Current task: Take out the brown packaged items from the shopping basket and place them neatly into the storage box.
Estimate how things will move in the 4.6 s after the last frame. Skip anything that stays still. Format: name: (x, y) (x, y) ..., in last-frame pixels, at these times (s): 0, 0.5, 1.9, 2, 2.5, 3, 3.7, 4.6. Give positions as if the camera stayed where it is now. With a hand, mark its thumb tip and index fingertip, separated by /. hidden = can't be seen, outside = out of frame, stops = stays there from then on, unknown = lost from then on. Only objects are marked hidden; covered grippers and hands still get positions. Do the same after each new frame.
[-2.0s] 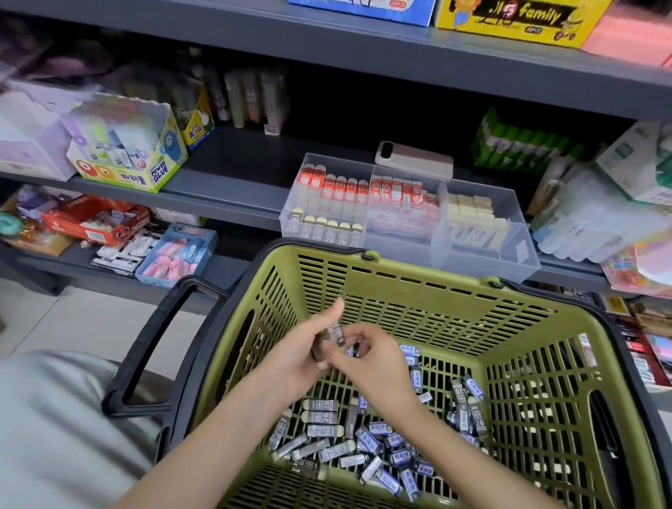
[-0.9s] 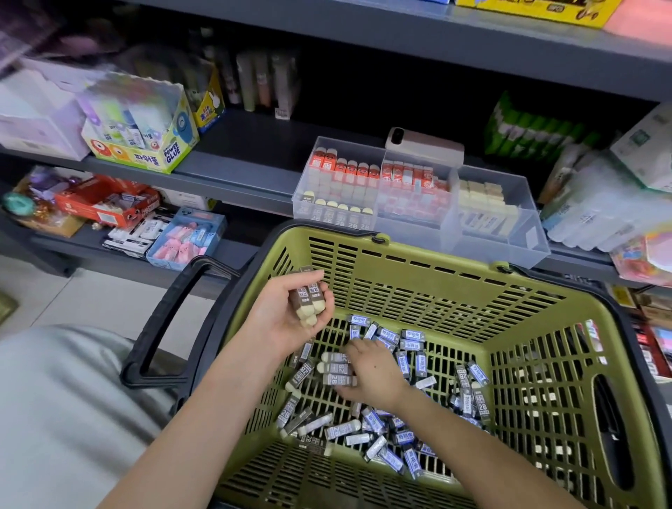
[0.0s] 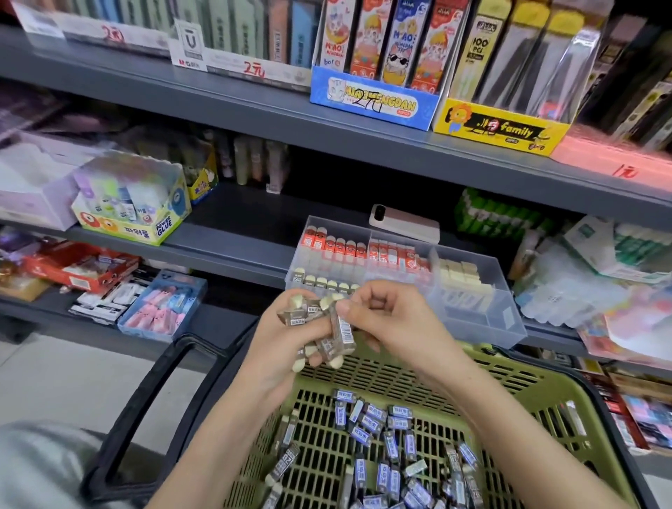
bunch of brown erasers: (307, 327) (270, 262) (255, 267) (255, 267) (263, 268) (265, 268) (268, 272) (285, 278)
brown 2B eraser: (341, 327) (341, 252) (330, 275) (324, 279) (320, 280) (320, 280) (320, 280) hidden
brown 2B eraser: hidden hidden hidden hidden (282, 267) (334, 240) (333, 284) hidden
left hand: (353, 331)/(327, 306) (288, 246)/(269, 244) (263, 242)/(256, 244) (265, 242)/(258, 246) (271, 243)/(265, 245) (281, 251)/(273, 246) (287, 260)/(276, 250) (300, 252)/(305, 259)
right hand: (334, 304)/(343, 316) (351, 245)/(339, 234) (332, 263)/(330, 267) (331, 266)/(327, 272) (318, 252)/(322, 270) (348, 247)/(345, 240) (341, 271)/(332, 286) (336, 280)/(315, 257)

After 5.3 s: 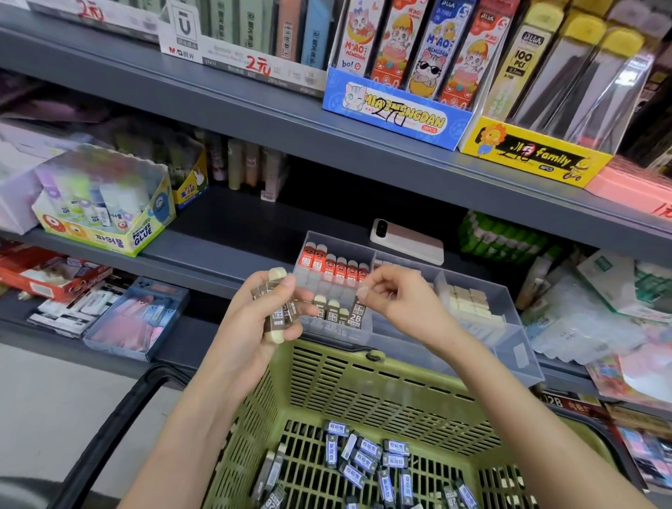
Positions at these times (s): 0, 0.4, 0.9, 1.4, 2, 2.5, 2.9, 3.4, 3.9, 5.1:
bunch of brown erasers: (279, 306) (280, 307) (285, 306) (275, 303) (276, 293) (274, 294) (246, 299) (254, 285) (292, 281) hidden
brown 2B eraser: hidden hidden (315, 295) (365, 295) (358, 318) stops
brown 2B eraser: hidden hidden hidden hidden (293, 287) (299, 284) (333, 263) (292, 299) hidden hidden
left hand: (295, 282)/(293, 281) (307, 285)/(310, 274) (329, 308)/(307, 300) (296, 279)/(295, 278) (294, 279)/(287, 266) (297, 283)/(287, 266) (248, 262)/(254, 263) (246, 272)/(249, 264) (284, 271)/(289, 266) (298, 317)/(312, 301)
right hand: (356, 292)/(359, 292) (340, 298)/(343, 298) (333, 272)/(327, 292) (356, 272)/(357, 275) (347, 292)/(356, 293) (298, 305)/(305, 309) (339, 259)/(336, 249) (294, 289)/(293, 296) (306, 297)/(306, 292) (360, 425)/(357, 418)

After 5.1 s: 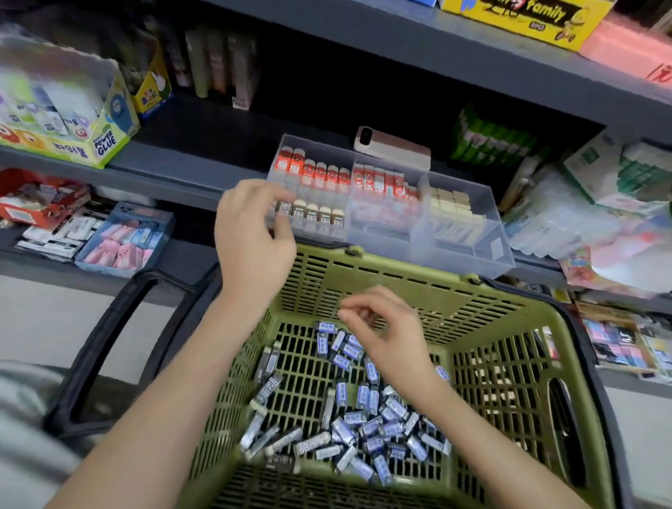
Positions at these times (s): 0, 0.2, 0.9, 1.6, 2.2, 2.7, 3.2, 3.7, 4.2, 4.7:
handful of brown erasers: (268, 367) (268, 367) (267, 382) (343, 334) (363, 344) (329, 345) (368, 384) (362, 362) stops
left hand: (274, 214)/(288, 199) (306, 256)/(325, 255) (322, 266)/(337, 265) (351, 297)/(332, 294) (387, 338)/(380, 333) (355, 352)/(340, 347) (392, 395)/(383, 397) (385, 368)/(379, 357) (386, 364)/(376, 361) (386, 365)/(376, 362)
right hand: (341, 311)/(338, 306) (305, 388)/(305, 366) (270, 393)/(269, 357) (331, 339)/(336, 334) (399, 354)/(392, 342) (340, 386)/(339, 381) (394, 372)/(393, 361) (415, 387)/(434, 386) (419, 374)/(422, 371) (396, 364)/(429, 384)

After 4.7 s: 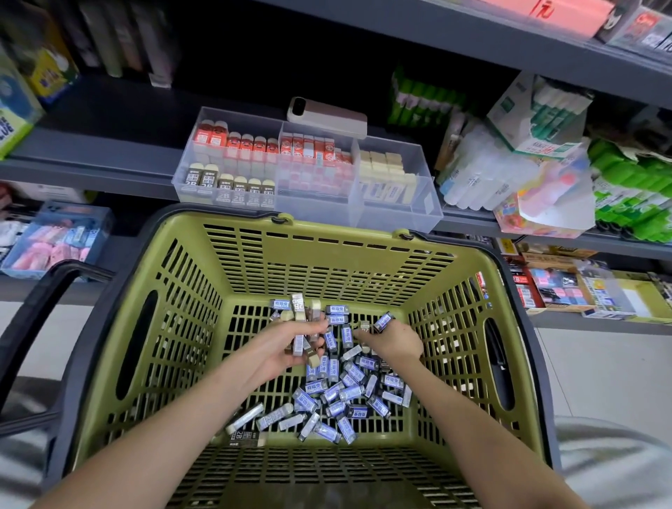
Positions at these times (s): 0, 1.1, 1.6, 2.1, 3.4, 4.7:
handful of brown erasers: (304, 326) (287, 251) (140, 120) (141, 126) (144, 125) (176, 129)
brown 2B eraser: hidden (373, 242) (249, 169) (227, 182) (211, 181) hidden
brown 2B eraser: hidden (316, 242) (165, 99) (170, 103) (240, 184) (238, 181)
left hand: (333, 327)/(328, 328) (315, 267)/(319, 251) (178, 124)/(161, 111) (175, 122)/(163, 113) (185, 114)/(172, 114) (222, 132)/(215, 121)
right hand: (354, 329)/(385, 343) (362, 225)/(353, 215) (246, 160)/(251, 164) (223, 175)/(220, 170) (231, 162)/(244, 168) (243, 164)/(243, 159)

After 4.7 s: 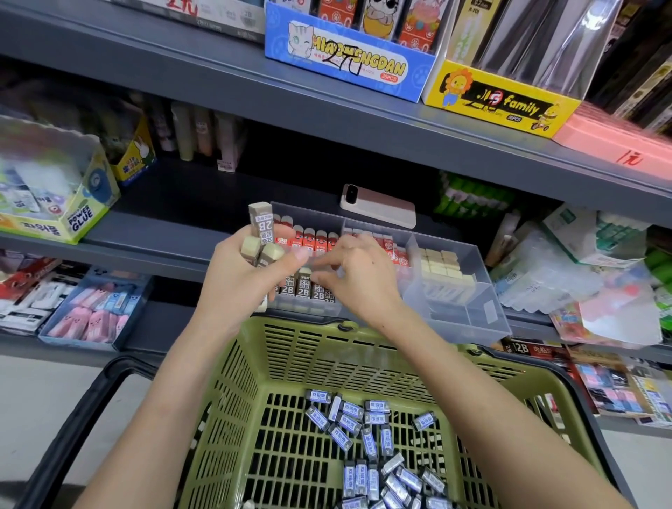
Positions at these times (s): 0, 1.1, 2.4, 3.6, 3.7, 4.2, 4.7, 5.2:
handful of brown erasers: (261, 244) (238, 245) (242, 237) (217, 239) (218, 240) (208, 237) (211, 230) (208, 231)
brown 2B eraser: (262, 224) (330, 266) hidden hidden hidden hidden hidden (332, 290)
brown 2B eraser: hidden hidden (278, 255) (273, 271) (275, 266) (262, 270) stops
brown 2B eraser: hidden hidden hidden hidden hidden (236, 239) (244, 232) (285, 272)
left hand: (307, 250)/(297, 234) (282, 222)/(276, 236) (264, 204)/(283, 218) (233, 226)/(231, 217) (234, 227)/(231, 218) (227, 224)/(223, 215) (251, 223)/(250, 212) (232, 214)/(224, 217)
right hand: (309, 264)/(307, 257) (325, 256)/(333, 256) (283, 271)/(288, 272) (278, 277)/(276, 269) (283, 271)/(270, 252) (267, 268)/(268, 260) (252, 243)/(258, 253) (276, 246)/(296, 268)

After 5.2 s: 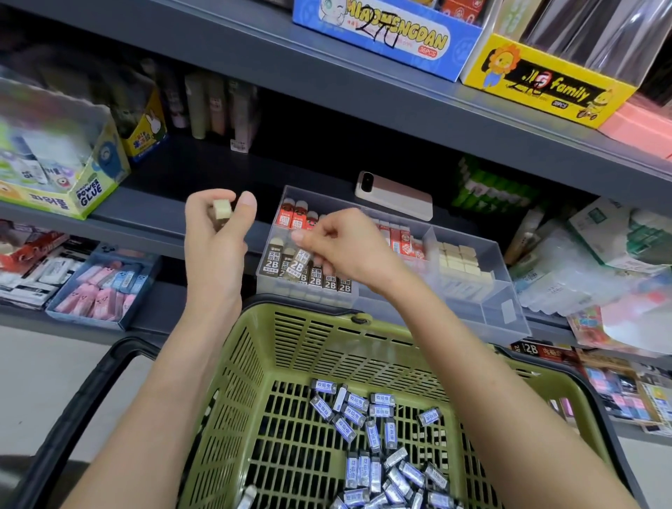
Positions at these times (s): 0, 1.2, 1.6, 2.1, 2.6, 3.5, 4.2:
cluster of brown 2B erasers: hidden hidden outside outside (266, 501) (327, 431) (303, 415)
left hand: (248, 195)/(239, 198) (292, 258)/(293, 225) (288, 256)/(291, 238) (319, 357)/(331, 356) (325, 358)/(336, 355) (317, 358)/(333, 372) (309, 322)/(312, 342)
right hand: (291, 232)/(310, 256) (308, 250)/(312, 260) (345, 322)/(346, 325) outside/(245, 488) outside/(265, 462) (362, 385)/(353, 387) (282, 500)/(298, 500)

